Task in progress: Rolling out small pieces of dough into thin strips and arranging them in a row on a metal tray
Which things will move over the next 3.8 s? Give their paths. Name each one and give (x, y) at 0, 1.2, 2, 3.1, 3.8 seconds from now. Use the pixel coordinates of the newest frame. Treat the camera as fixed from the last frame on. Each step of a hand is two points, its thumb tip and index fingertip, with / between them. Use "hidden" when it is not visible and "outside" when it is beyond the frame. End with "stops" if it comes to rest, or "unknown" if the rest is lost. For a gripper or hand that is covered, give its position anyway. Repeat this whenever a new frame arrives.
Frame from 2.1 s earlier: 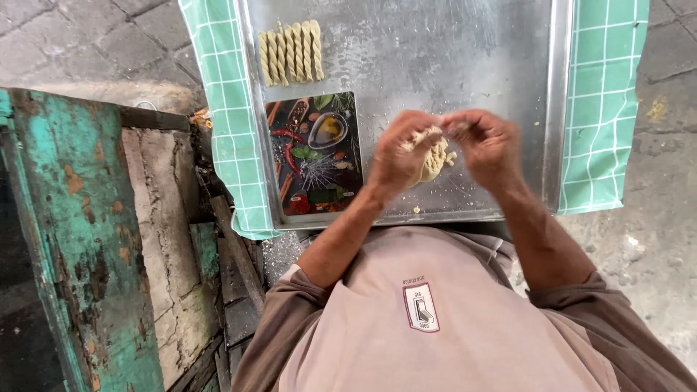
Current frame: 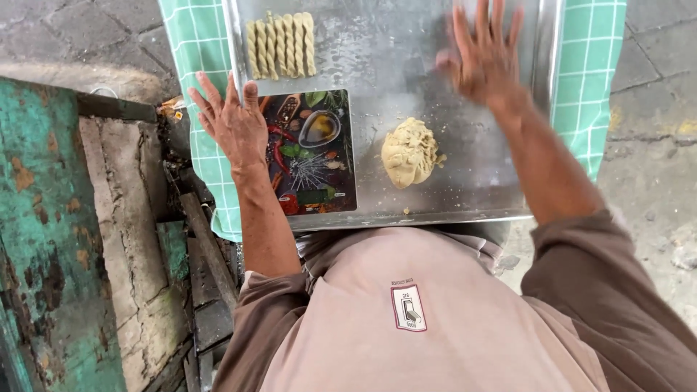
right hand: (442, 68)/(457, 10) (443, 100)/(467, 49) (442, 42)/outside (449, 92)/(461, 42) (457, 21)/(469, 41)

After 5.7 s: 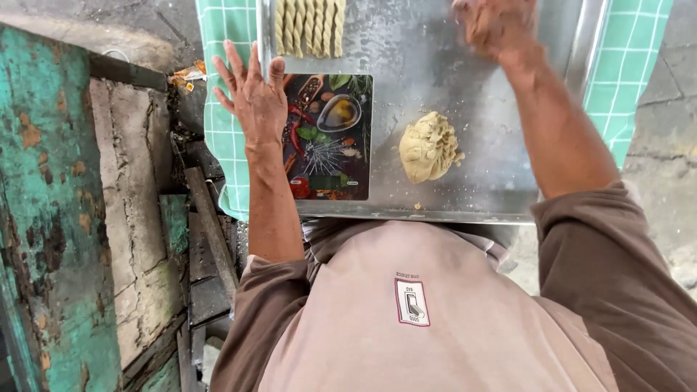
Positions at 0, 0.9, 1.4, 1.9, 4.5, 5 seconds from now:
thin dough strip: hidden (494, 39) (498, 67) (506, 53) hidden (504, 88)
right hand: (458, 7)/(464, 11) (484, 20)/outside (470, 54)/(495, 11) (481, 43)/outside unknown

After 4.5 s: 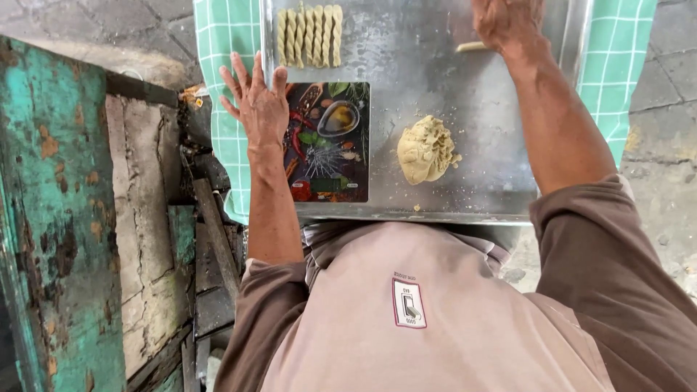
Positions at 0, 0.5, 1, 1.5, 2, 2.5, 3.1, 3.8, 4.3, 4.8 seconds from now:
thin dough strip: hidden (496, 93) (492, 44) (465, 71) (469, 64) (473, 74) (478, 84) (472, 66) (469, 68) (473, 38)
left hand: (282, 74)/(260, 53) (284, 77)/(258, 53) (282, 73)/(259, 53) (282, 73)/(257, 53) (282, 74)/(255, 53) (280, 74)/(254, 52) (424, 94)/(417, 87) (459, 95)/(452, 63) (445, 92)/(446, 58) (409, 84)/(418, 48)

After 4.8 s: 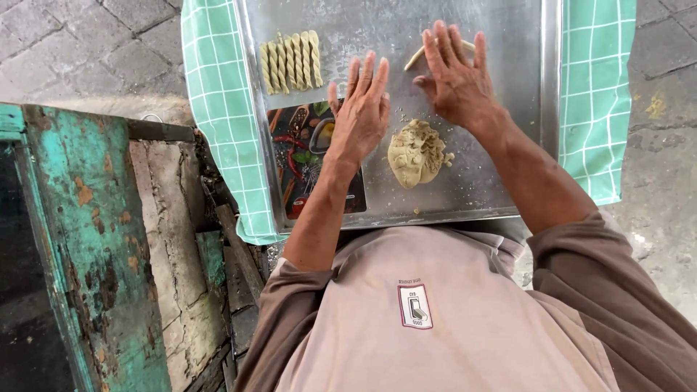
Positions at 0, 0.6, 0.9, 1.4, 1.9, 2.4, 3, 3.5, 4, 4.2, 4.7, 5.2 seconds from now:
thin dough strip: (438, 42) (440, 58) (440, 58) (445, 44) (441, 64) (443, 66) (442, 71) (437, 62) (431, 68) (439, 64) (443, 53) (450, 66)
left hand: (384, 96)/(386, 60) (391, 67)/(404, 44) (413, 89)/(422, 54) (418, 80)/(422, 44) (398, 80)/(407, 63) (394, 103)/(406, 68) (378, 114)/(401, 73) (302, 106)/(304, 59) (379, 108)/(389, 68) (420, 98)/(428, 61) (423, 90)/(431, 52) (397, 83)/(407, 68)
right hand: (418, 77)/(431, 31) (468, 57)/(468, 44) (422, 83)/(437, 45) (421, 73)/(433, 32) (471, 71)/(473, 49) (416, 104)/(422, 66) (414, 121)/(423, 74) (386, 106)/(403, 53) (404, 90)/(422, 41) (436, 90)/(463, 41) (437, 82)/(461, 35) (484, 72)/(487, 62)

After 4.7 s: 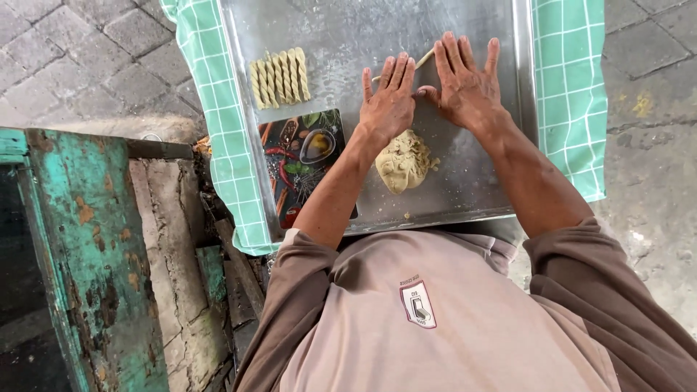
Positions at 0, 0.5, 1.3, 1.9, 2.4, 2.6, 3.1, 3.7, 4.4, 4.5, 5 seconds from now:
thin dough strip: (421, 61) (429, 73) (422, 72) (423, 68) (421, 74) (420, 72) (419, 81) (426, 86) stops
left hand: (406, 96)/(411, 61) (381, 91)/(389, 77) (426, 104)/(404, 68) (421, 101)/(398, 63) (386, 102)/(379, 71) (381, 106)/(378, 72) (376, 114)/(381, 76) (354, 132)/(356, 95) (362, 112)/(393, 73) (361, 115)/(392, 78) (350, 114)/(385, 71)
right hand: (417, 88)/(438, 43) (462, 77)/(465, 68) (420, 102)/(436, 61) (421, 98)/(437, 54) (387, 103)/(397, 61) (389, 108)/(399, 61) (427, 103)/(444, 59) (461, 121)/(478, 81) (468, 109)/(478, 72) (473, 113)/(483, 76) (475, 96)/(479, 61)

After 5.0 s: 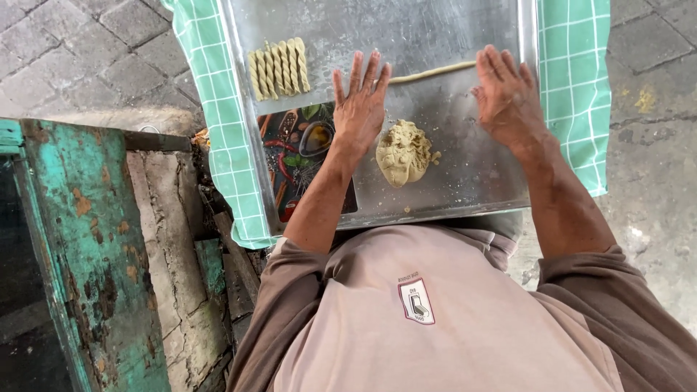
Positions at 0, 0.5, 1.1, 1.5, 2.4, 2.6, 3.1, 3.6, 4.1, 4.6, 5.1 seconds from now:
thin dough strip: (429, 73) (424, 73) (421, 73) (416, 74) (418, 59) (418, 72) (405, 81) (420, 84) (423, 88) (421, 101) (420, 111)
left hand: (350, 106)/(386, 62) (360, 98)/(363, 76) (357, 94)/(355, 73) (358, 108)/(357, 89) (396, 90)/(390, 59) (392, 104)/(390, 76) (385, 86)/(385, 91) (394, 92)/(408, 88) (412, 115)/(412, 97) (399, 115)/(403, 98) (406, 112)/(407, 97)
right hand: (476, 88)/(481, 52) (480, 70)/(480, 56) (471, 63)/(457, 61) (450, 114)/(441, 111) (419, 80)/(436, 31) (427, 106)/(444, 60) (423, 76)/(420, 82) (436, 65)/(433, 49) (442, 72)/(434, 68) (448, 98)/(433, 88) (439, 110)/(440, 105)

